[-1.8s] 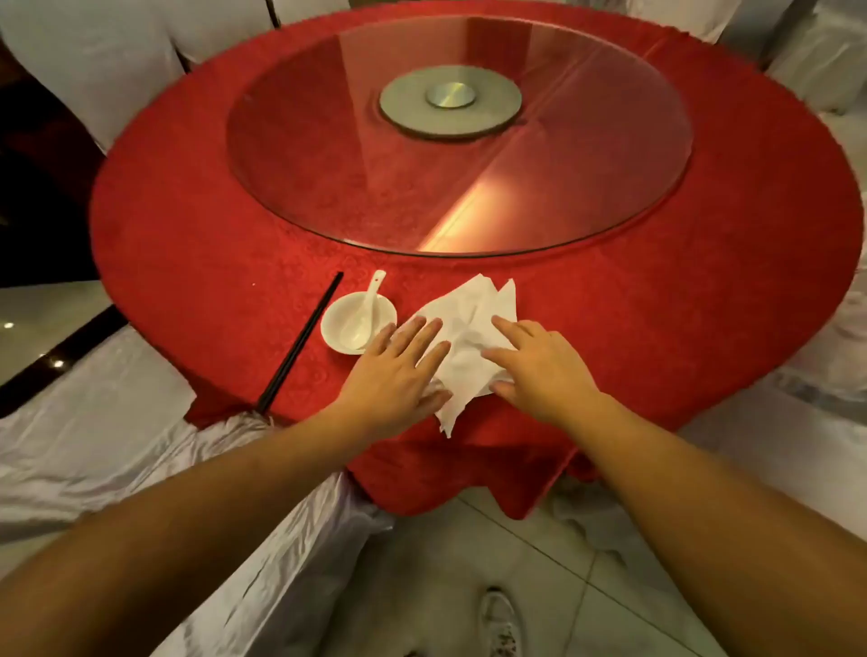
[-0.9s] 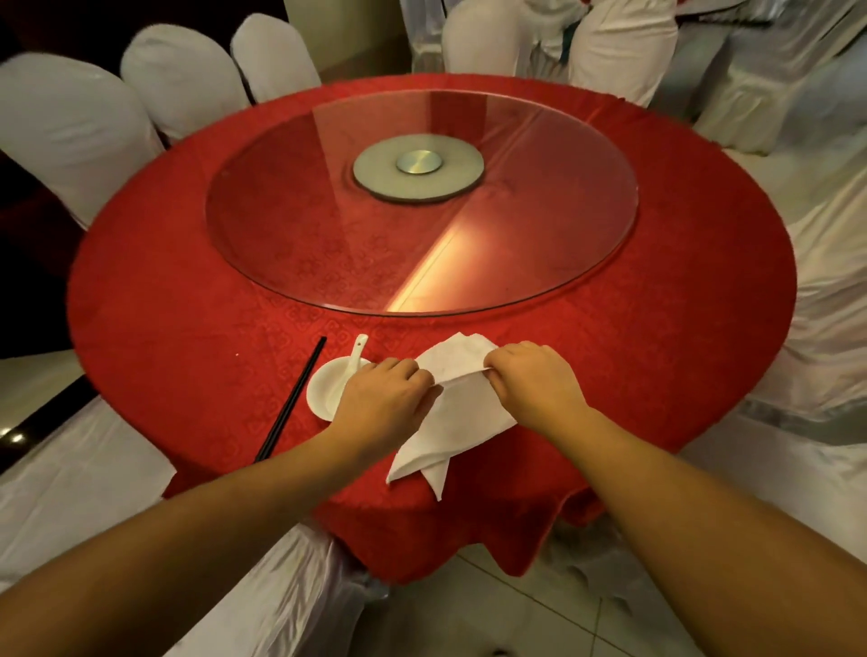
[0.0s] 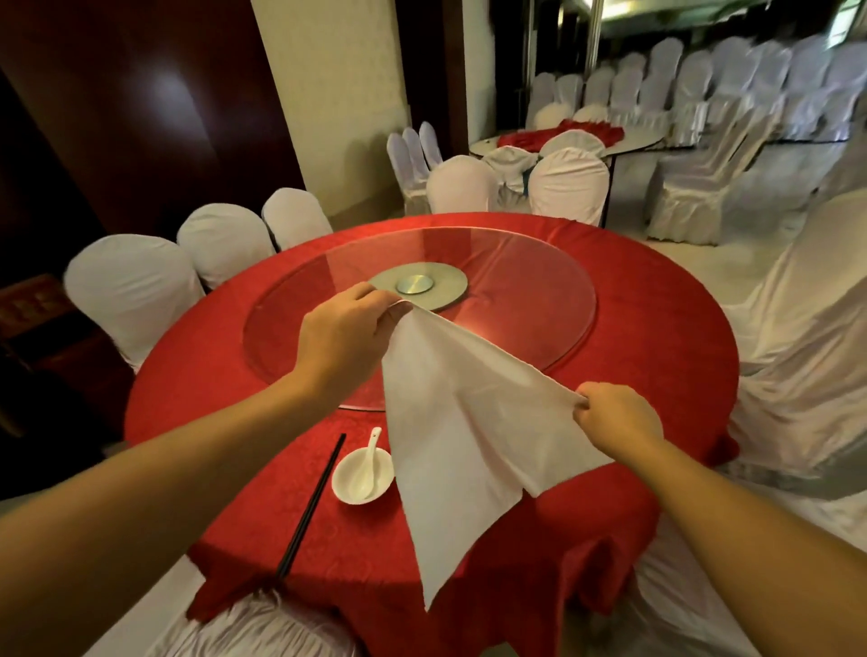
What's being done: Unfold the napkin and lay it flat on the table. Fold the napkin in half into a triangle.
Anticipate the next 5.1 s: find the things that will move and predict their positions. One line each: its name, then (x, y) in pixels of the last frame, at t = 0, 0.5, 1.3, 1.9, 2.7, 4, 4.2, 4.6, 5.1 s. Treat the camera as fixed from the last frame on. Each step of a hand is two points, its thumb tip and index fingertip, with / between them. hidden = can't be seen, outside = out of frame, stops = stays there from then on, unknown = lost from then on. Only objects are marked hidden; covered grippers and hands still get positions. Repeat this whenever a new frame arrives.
white cloth napkin: (471, 427) (487, 430) (596, 461) (542, 418) (525, 430) (525, 412) stops
left hand: (407, 300)/(400, 297) (370, 304)/(366, 302) (412, 336)/(408, 334) (418, 344)/(414, 349) (408, 366)/(402, 356) (520, 495)/(499, 456) (521, 496)/(499, 457) (522, 496)/(502, 458) (489, 396)/(475, 373)
right hand: (584, 402)/(582, 409) (706, 393)/(701, 387) (754, 266)/(751, 263) (586, 290)/(586, 290) (547, 320)/(549, 313) (539, 446)/(543, 420) (575, 427)/(582, 404) (605, 414)/(613, 395) (481, 371)/(475, 354)

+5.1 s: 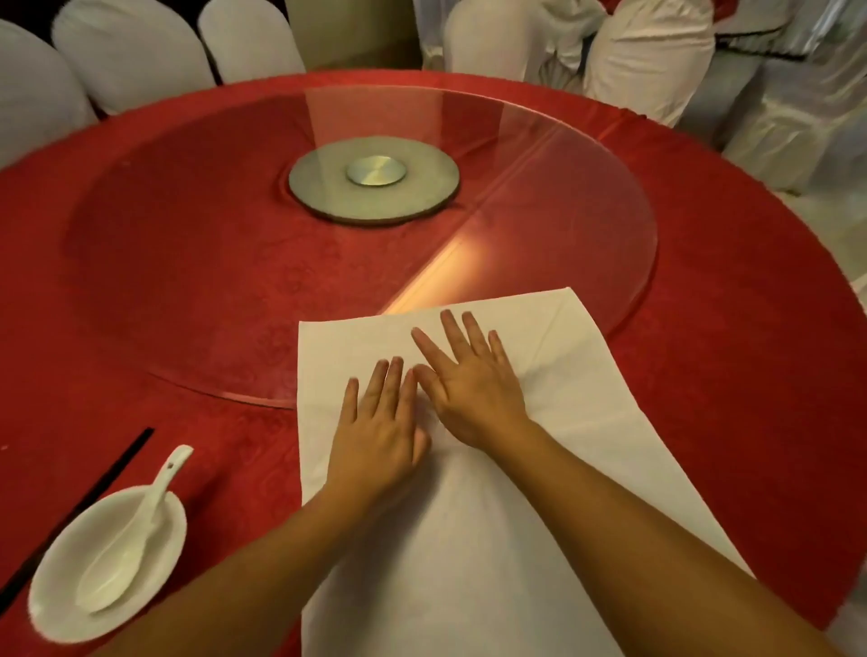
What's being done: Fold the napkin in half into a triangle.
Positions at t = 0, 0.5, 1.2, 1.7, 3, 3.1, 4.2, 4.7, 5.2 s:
white cloth napkin: (481, 454) (481, 454) (481, 454) (481, 454) (496, 457) (501, 464) (521, 473) (539, 491) (540, 494)
left hand: (421, 415)/(408, 362) (395, 354)/(383, 320) (369, 345)/(346, 316) (304, 337)/(303, 356) (367, 349)/(366, 350) (392, 361)/(391, 363) (615, 543)/(614, 543) (646, 598)/(646, 600) (673, 630)/(656, 619)
right hand: (416, 366)/(417, 324) (419, 341)/(422, 311) (524, 308)/(538, 282) (411, 337)/(412, 329) (405, 323)/(406, 347) (433, 339)/(434, 361) (695, 502)/(684, 511) (778, 579)/(797, 608) (779, 598)/(778, 611)

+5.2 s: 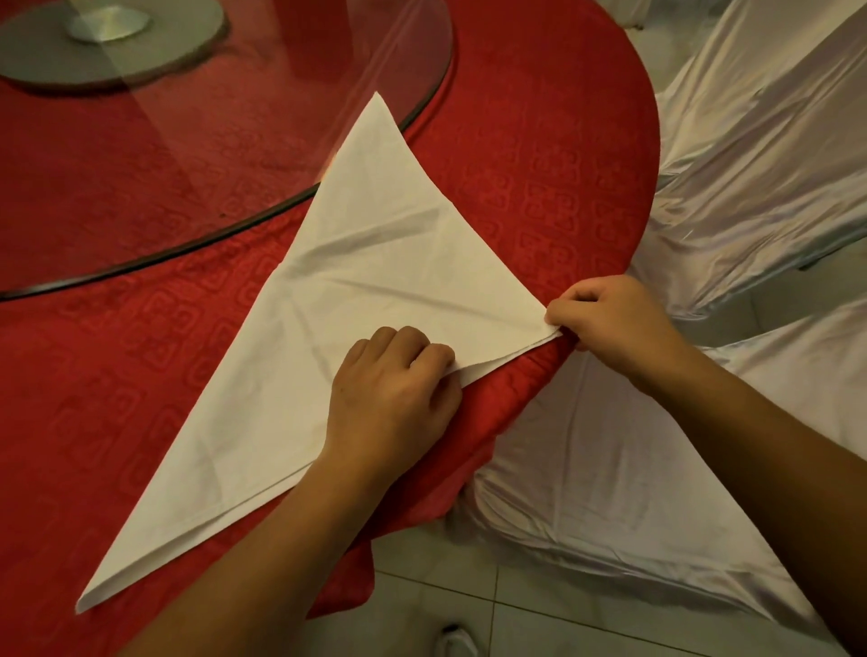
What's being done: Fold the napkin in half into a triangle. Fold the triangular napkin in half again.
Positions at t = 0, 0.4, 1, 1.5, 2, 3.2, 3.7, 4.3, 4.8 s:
white cloth napkin: (359, 318) (368, 318) (384, 315) (377, 317) (376, 318) (336, 348) (333, 352) (364, 343) (261, 430)
left hand: (445, 365)/(434, 364) (448, 380)/(437, 379) (145, 563)/(139, 523) (83, 602)/(101, 567) (76, 612)/(105, 563) (67, 633)/(89, 605) (58, 638)/(92, 607) (100, 523)/(73, 574) outside
right hand: (543, 311)/(545, 324) (547, 318)/(550, 328) (537, 324)/(548, 333) (550, 327)/(549, 325) (552, 326)/(555, 322) (61, 645)/(78, 509) (197, 362)/(234, 283) (200, 330)/(238, 260) (128, 452)/(157, 354)

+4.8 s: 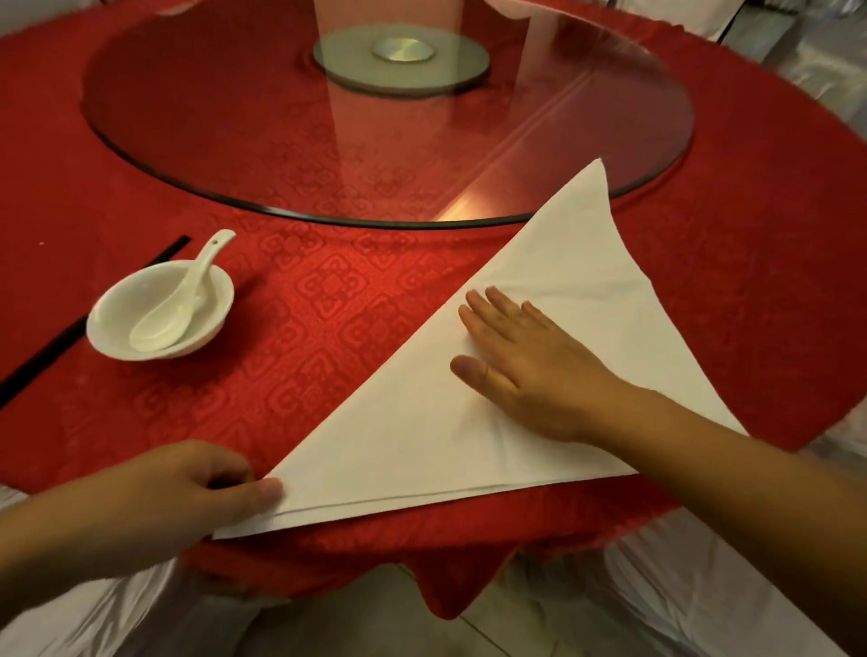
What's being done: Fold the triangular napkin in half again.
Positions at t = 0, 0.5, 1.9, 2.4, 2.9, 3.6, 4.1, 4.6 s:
white cloth napkin: (542, 386) (515, 387) (515, 387) (515, 387) (505, 390) (505, 427) stops
left hand: (290, 484)/(245, 519) (406, 368)/(398, 327) (438, 396)/(414, 357) (429, 405)/(412, 357) (445, 427)/(440, 357) (430, 443)/(444, 376) (416, 455)/(416, 397) (418, 474)/(425, 401)
right hand: (461, 360)/(457, 296) (418, 340)/(414, 293) (547, 238)/(549, 223) (663, 366)/(670, 367) (691, 478)/(676, 498) (733, 434)/(715, 474) (567, 270)/(577, 237) (596, 234)/(621, 211)

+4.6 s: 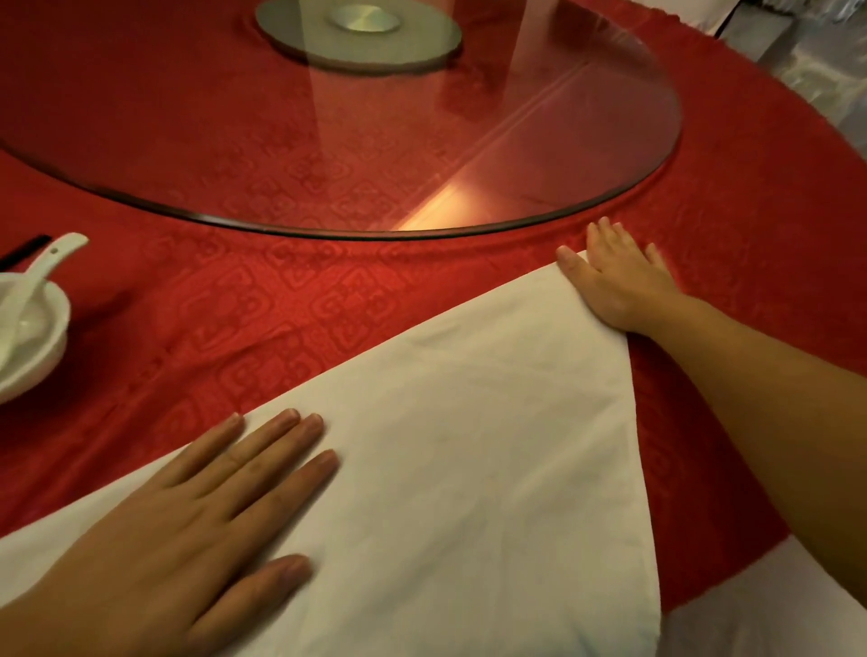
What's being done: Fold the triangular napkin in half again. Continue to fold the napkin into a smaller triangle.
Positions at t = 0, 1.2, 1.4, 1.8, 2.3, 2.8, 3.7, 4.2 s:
white cloth napkin: (440, 488) (413, 509) (406, 506) (409, 484) (426, 504) (467, 472) (502, 423) (508, 417)
left hand: (312, 557)/(335, 457) outside outside/(7, 567) outside outside (348, 260)/(368, 301) (589, 250)/(571, 279) (612, 226)/(590, 251)
right hand: (560, 252)/(593, 224) outside/(11, 613) outside/(14, 597) outside/(17, 556) outside (368, 267)/(352, 354) (539, 521)/(540, 494) outside/(612, 619)

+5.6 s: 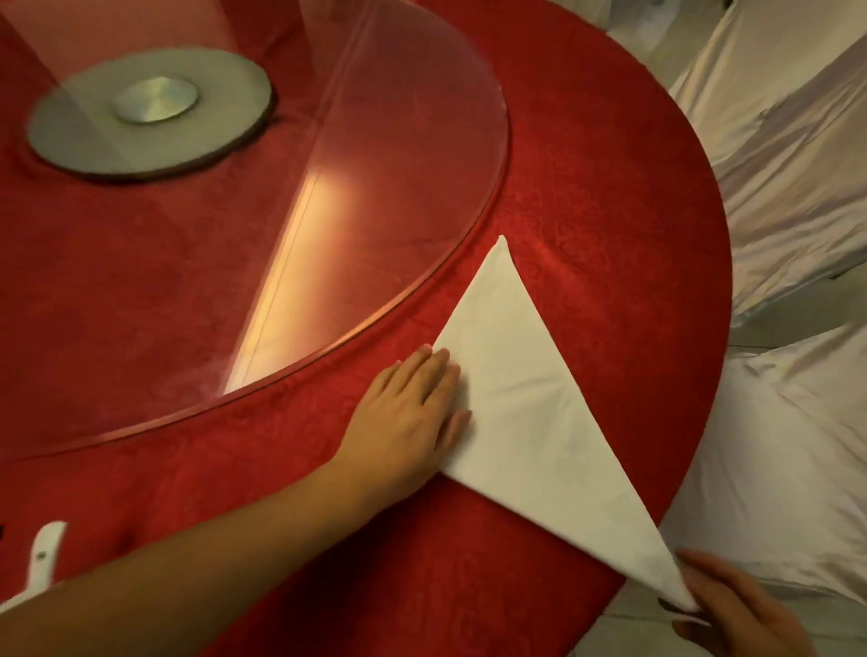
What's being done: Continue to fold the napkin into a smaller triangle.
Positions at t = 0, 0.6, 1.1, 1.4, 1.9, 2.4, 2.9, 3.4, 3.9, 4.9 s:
white cloth napkin: (531, 433) (508, 416) (508, 416) (508, 416) (508, 416) (508, 416) (508, 416) (508, 416) (507, 409) (507, 430)
left hand: (463, 412)/(449, 370) (443, 509)/(412, 438) (447, 518)/(414, 441) (450, 521)/(414, 440) (448, 517)/(416, 437) (430, 549)/(438, 454) (448, 525)/(435, 430) (444, 527)/(451, 443) stops
right hand: (680, 578)/(668, 564) (379, 420)/(366, 380) (433, 313)/(456, 268) (451, 266)/(486, 229) (462, 272)/(484, 229) (351, 484)/(401, 416) (462, 536)/(542, 471) (552, 542)/(664, 539) (657, 564)/(645, 555) (733, 605)/(731, 571)

